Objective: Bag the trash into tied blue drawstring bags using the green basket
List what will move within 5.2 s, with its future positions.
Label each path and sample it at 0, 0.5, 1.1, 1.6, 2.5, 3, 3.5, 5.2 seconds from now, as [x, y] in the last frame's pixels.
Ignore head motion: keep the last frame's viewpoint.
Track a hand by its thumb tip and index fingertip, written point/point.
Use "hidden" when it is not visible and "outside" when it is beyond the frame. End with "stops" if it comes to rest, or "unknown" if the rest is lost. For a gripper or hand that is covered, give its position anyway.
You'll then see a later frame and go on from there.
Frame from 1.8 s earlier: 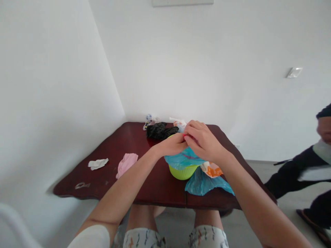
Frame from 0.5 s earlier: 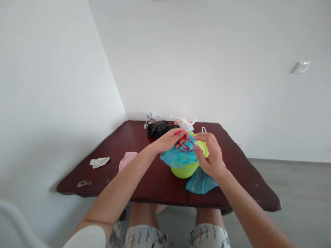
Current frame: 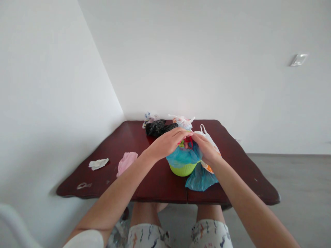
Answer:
filled blue drawstring bag: [184, 154] [184, 144] [183, 148] [182, 152] [196, 102] [184, 113] [181, 121] [182, 119]
left hand: [184, 140]/[194, 138] [167, 131]/[173, 132] [170, 143]/[171, 137] [190, 142]/[190, 136] [155, 166]/[158, 169] [155, 166]/[157, 171] [155, 167]/[158, 172] [130, 171]/[129, 160]
right hand: [190, 132]/[186, 142] [213, 120]/[214, 129] [209, 130]/[212, 138] [185, 155]/[185, 134] [198, 88]/[200, 83] [188, 101]/[189, 101] [182, 122]/[180, 118] unknown

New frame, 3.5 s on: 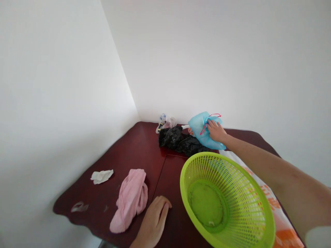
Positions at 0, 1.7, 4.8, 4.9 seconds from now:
pink cloth: [131, 198] [132, 191] hidden hidden
green plastic basket: [225, 200] [225, 200] [212, 202] [213, 203]
left hand: [168, 203]/[170, 210] [134, 198]/[134, 180] [186, 180]/[186, 166] [187, 180]/[187, 167]

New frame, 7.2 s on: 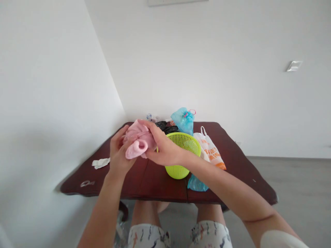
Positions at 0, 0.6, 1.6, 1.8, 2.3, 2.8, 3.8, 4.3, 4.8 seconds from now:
spare blue drawstring bag: [197, 184] [197, 184] [197, 184] [197, 184] [197, 184] [212, 168] [178, 127] [178, 140] [180, 146]
pink cloth: [139, 140] [126, 162] stops
white and orange plastic bag: [209, 152] [209, 152] [220, 149] [221, 143] [225, 154] stops
left hand: [141, 146]/[135, 135] [131, 168]/[135, 161] [135, 166]/[136, 161] [135, 167]/[136, 160] [135, 166]/[136, 160] [127, 169]/[129, 158] unknown
right hand: [144, 152]/[137, 121] [238, 178]/[238, 175] [239, 161]/[238, 165] [242, 155]/[241, 158] [215, 161]/[216, 155] [222, 147]/[220, 149] [191, 109]/[188, 99] [185, 116]/[188, 118] [209, 111]/[210, 111]

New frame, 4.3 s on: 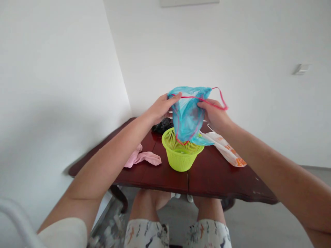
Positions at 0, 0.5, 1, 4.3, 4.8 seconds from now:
spare blue drawstring bag: [188, 116] [190, 117] [186, 124] [178, 139] [180, 136]
right hand: [193, 103]/[195, 107] [215, 102]/[217, 102] [200, 109]/[206, 113] unknown

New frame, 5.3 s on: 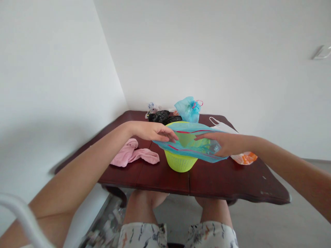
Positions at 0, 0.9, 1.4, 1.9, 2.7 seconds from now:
spare blue drawstring bag: [190, 141] [186, 134] [184, 136] [181, 141] [178, 151]
left hand: [172, 146]/[178, 146] [170, 128]/[170, 126] [177, 136]/[175, 126] [176, 125]/[175, 124] [153, 158]/[155, 158]
right hand: [212, 158]/[194, 139] [198, 130]/[195, 126] [195, 127]/[197, 133] unknown

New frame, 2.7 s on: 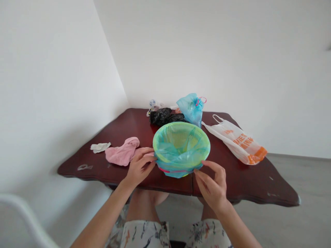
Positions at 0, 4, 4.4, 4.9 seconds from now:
spare blue drawstring bag: [180, 149] [188, 153] stops
crumpled black plastic bag: [176, 118] [177, 122] [178, 94] [182, 154]
left hand: [154, 158]/[157, 158] [175, 122]/[174, 122] [166, 88]/[178, 83] [190, 166]/[196, 162]

